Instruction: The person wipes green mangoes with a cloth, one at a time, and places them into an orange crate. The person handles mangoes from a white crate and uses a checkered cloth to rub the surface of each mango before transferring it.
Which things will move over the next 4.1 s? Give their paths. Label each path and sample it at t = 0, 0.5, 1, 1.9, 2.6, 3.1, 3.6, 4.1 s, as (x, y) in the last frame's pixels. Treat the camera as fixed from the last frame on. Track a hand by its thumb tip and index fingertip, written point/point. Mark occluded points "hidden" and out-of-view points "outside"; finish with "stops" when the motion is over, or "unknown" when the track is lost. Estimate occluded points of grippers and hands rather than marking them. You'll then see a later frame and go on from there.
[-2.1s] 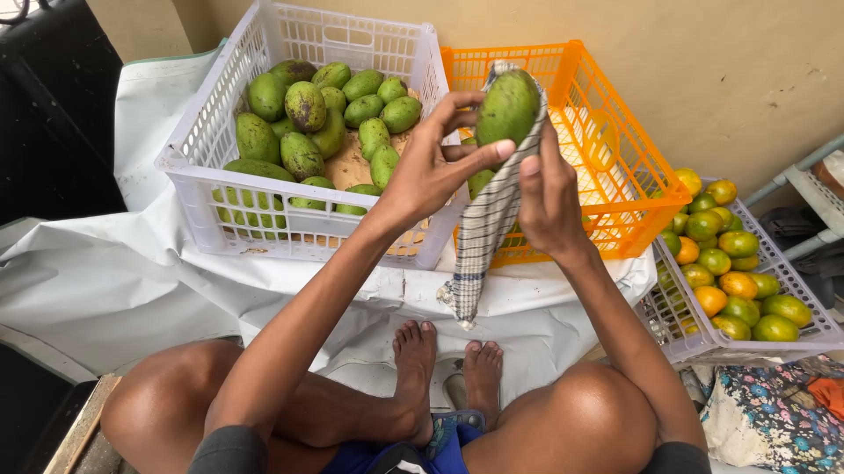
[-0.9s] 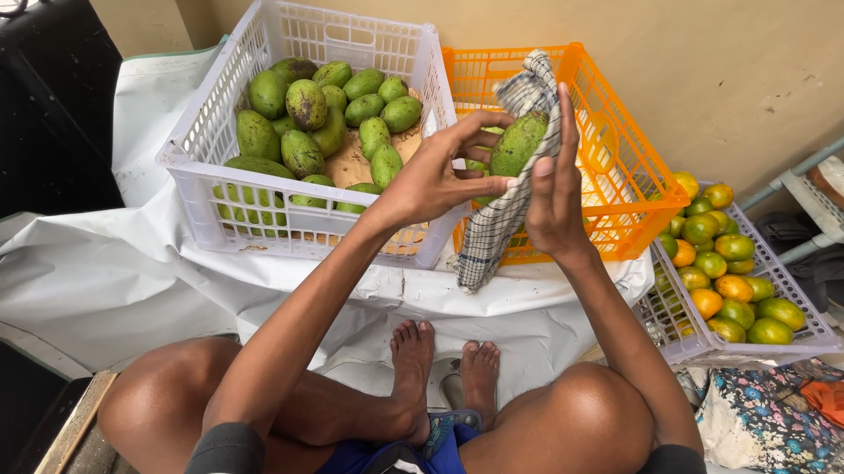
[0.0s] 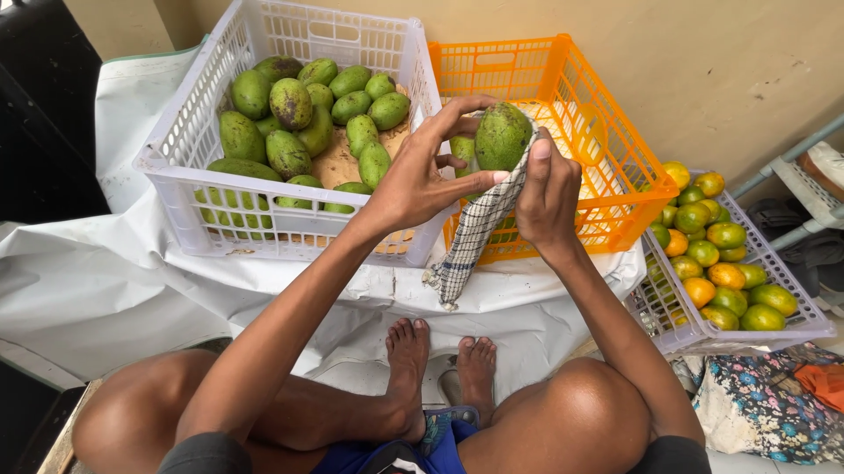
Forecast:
checkered cloth: (477, 224) (483, 210) (487, 204) (489, 206) (494, 196) (478, 210) (481, 200) (482, 201)
large green mango with dark speckles: (502, 138) (488, 119) (482, 118) (486, 115) (506, 94) (478, 89) (483, 107) (486, 112)
left hand: (509, 176)/(497, 95) (498, 153)/(471, 100) (497, 147)/(464, 102) (495, 146)/(468, 93) (515, 124)/(490, 66) (488, 121)/(459, 72) (496, 135)/(479, 76) (498, 135)/(483, 76)
right hand: (549, 147)/(511, 142) (527, 136)/(523, 113) (534, 120)/(524, 144) (538, 127)/(512, 108) (554, 123)/(541, 116) (513, 111)/(502, 94) (515, 130)/(519, 74) (516, 129)/(532, 70)

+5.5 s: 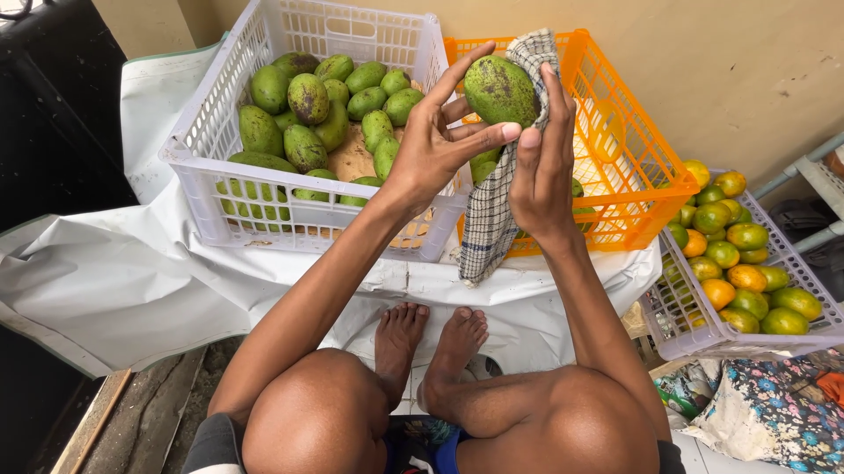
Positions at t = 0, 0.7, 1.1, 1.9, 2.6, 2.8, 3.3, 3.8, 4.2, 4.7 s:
checkered cloth: (491, 208) (496, 212) (491, 218) (489, 213) (497, 213) (494, 211) (485, 214) (497, 220) (500, 217) (534, 200)
large green mango with dark speckles: (501, 92) (519, 118) (492, 137) (506, 108) (508, 118) (515, 123) (466, 78) (514, 139) (528, 131) (494, 102)
left hand: (515, 133)/(493, 45) (528, 156)/(511, 76) (506, 156)/(501, 105) (525, 144)/(503, 74) (518, 139)/(471, 108) (524, 145)/(516, 112) (485, 92)/(468, 60) (518, 176)/(513, 109) (530, 171)/(525, 93) (508, 135)/(484, 71)
right hand: (533, 131)/(546, 74) (560, 110)/(538, 75) (506, 138)/(495, 91) (556, 105)/(508, 119) (574, 127)/(561, 106) (564, 123)/(563, 79) (494, 156)/(500, 79) (544, 120)/(515, 90) (578, 109)/(570, 90) (622, 114)/(586, 154)

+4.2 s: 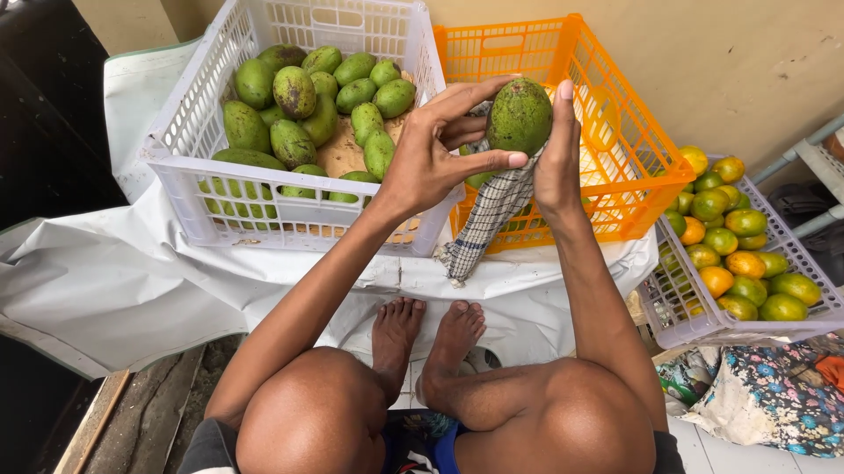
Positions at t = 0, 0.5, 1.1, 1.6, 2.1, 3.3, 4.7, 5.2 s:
checkered cloth: (493, 208) (527, 190) (582, 187) (589, 174) (626, 177) (639, 173) (638, 133) (549, 137)
large green mango with dark speckles: (520, 118) (483, 89) (522, 148) (536, 165) (525, 190) stops
small green mango with black blotches: hidden hidden (495, 109) (495, 109) (495, 109) (501, 102) (496, 79) (467, 95)
left hand: (522, 160)/(514, 79) (498, 123)/(472, 57) (523, 182)/(526, 113) (527, 189)/(542, 145) (523, 190)/(534, 167) (498, 119)/(492, 99) (500, 106)/(472, 89) (463, 113)/(464, 91)
right hand: (570, 95)/(563, 76) (616, 99)/(580, 141) (638, 72)/(633, 139) (682, 74)/(664, 130) (630, 87)/(627, 63) (556, 134)/(540, 94) (578, 78)/(567, 51) (501, 130)/(498, 98)

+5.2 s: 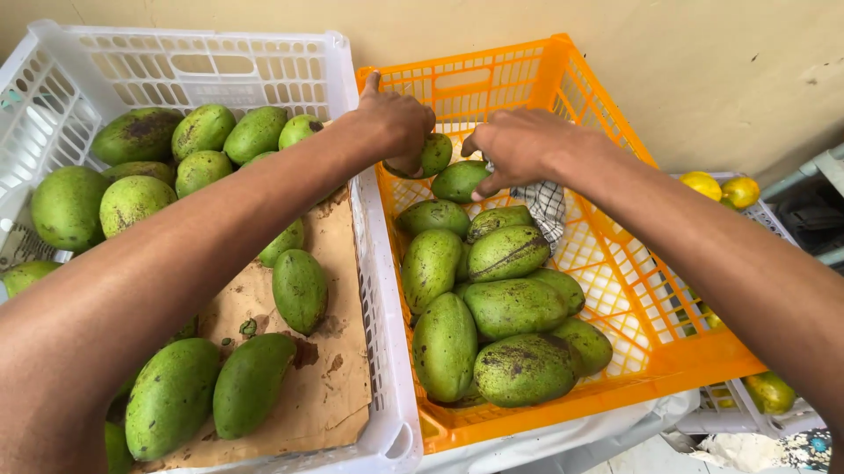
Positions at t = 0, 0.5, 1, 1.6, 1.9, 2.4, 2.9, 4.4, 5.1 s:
checkered cloth: (543, 211) (573, 234) (571, 258) (569, 171) (564, 182) (557, 180) (557, 180) (569, 225) (567, 218)
small green mango with black blotches: (425, 154) (415, 158) (402, 155) stops
green mango with a long brown scar: (508, 253) (508, 253) (497, 253) (512, 123) stops
light green oval mango: (431, 269) (431, 269) (431, 269) (431, 266) (458, 118) (452, 118) (447, 119) (453, 129) (453, 129)
small green mango with dark marks: (500, 220) (500, 220) (500, 220) (500, 220) (500, 220) (500, 220) (500, 220) (517, 160) (521, 157)
slender green mango: hidden hidden hidden (442, 251) (442, 251) (442, 251) (442, 251) (442, 258) (496, 218)
left hand: (422, 173)/(421, 137) (416, 175)/(407, 144) (467, 237)/(419, 207) (463, 285)/(432, 243) (462, 144)/(460, 89) (471, 100)/(483, 91) (480, 125)/(484, 118) (422, 302)/(444, 238) (482, 253)/(535, 185)
right hand: (476, 205)/(468, 153) (503, 273)/(498, 229) (498, 277)/(500, 230) (514, 150)/(528, 100) (512, 145)/(530, 111) (505, 139)/(529, 113) (506, 138)/(527, 118) (528, 177)/(542, 151) (537, 169)/(544, 144)

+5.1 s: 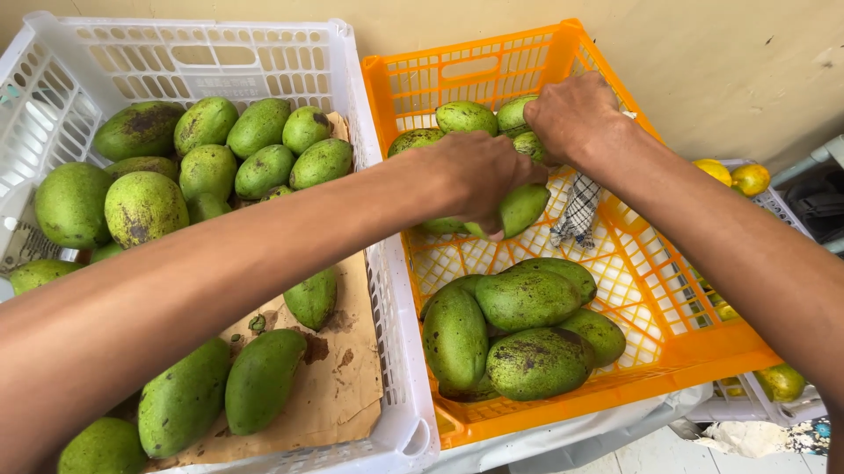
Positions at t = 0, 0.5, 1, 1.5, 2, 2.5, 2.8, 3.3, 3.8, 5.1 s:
checkered cloth: (579, 208) (602, 206) (627, 328) (652, 273) (609, 269) (618, 290) (627, 292) (627, 286) (627, 280) (636, 280)
slender green mango: (514, 211) (527, 205) (521, 197) (519, 186) (511, 184) stops
large green mango: (526, 300) (526, 300) (524, 298) (596, 200) (568, 194) (539, 214) (543, 229) (566, 205) (565, 193) (565, 195)
long green mango: (455, 338) (455, 338) (455, 338) (455, 338) (455, 338) (447, 337) (456, 343) (448, 307) (470, 238) (465, 256)
left hand: (494, 245)/(548, 176) (509, 195)/(547, 176) (490, 194)/(490, 189) (501, 230)/(510, 212) (512, 246)/(506, 219) (462, 331)/(483, 307) (432, 348)/(494, 332) (429, 331)/(476, 302) (472, 262)/(445, 231) (545, 397)/(525, 334)
right hand: (548, 159)/(554, 132) (578, 186)/(586, 135) (522, 328)/(517, 270) (580, 226)/(658, 197) (560, 207)/(583, 185) (548, 252)/(535, 228) (573, 235)/(525, 212) (564, 229)/(583, 203) (553, 199)/(558, 162) (574, 219)/(571, 186)

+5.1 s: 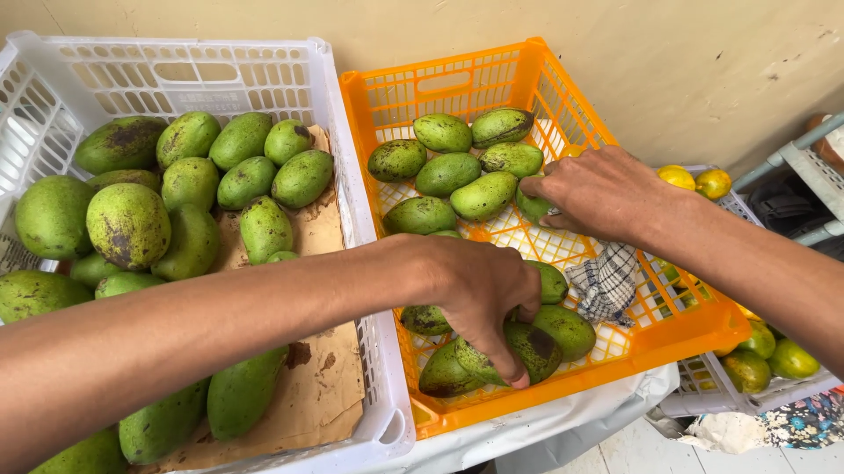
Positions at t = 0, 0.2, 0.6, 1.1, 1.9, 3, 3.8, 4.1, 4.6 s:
checkered cloth: (607, 279) (606, 277) (608, 278) (620, 293) (650, 294) (576, 424) (534, 376) (527, 372) (551, 396)
large green mango with dark speckles: (512, 353) (504, 281) (520, 233) (505, 235) (505, 235) (505, 235) hidden hidden hidden
yellow-green mango with a black tip: (266, 229) (266, 229) (266, 229) (266, 229) (266, 229) hidden (296, 209) (282, 210) (298, 119)
left hand: (519, 388)/(502, 331) (521, 306)/(509, 266) (516, 250)/(511, 212) (529, 367)/(502, 328) (489, 332)/(473, 293) (322, 255)/(263, 222) (317, 188)/(273, 153) (319, 207)/(279, 175) (310, 105)/(285, 5)
right hand: (548, 223)/(544, 193) (561, 216)/(542, 189) (562, 208)/(556, 187) (577, 257)/(574, 232) (576, 266)/(583, 260) (628, 363)/(603, 276) (549, 308)/(539, 270) (533, 287)/(558, 279) (666, 283)/(667, 292)

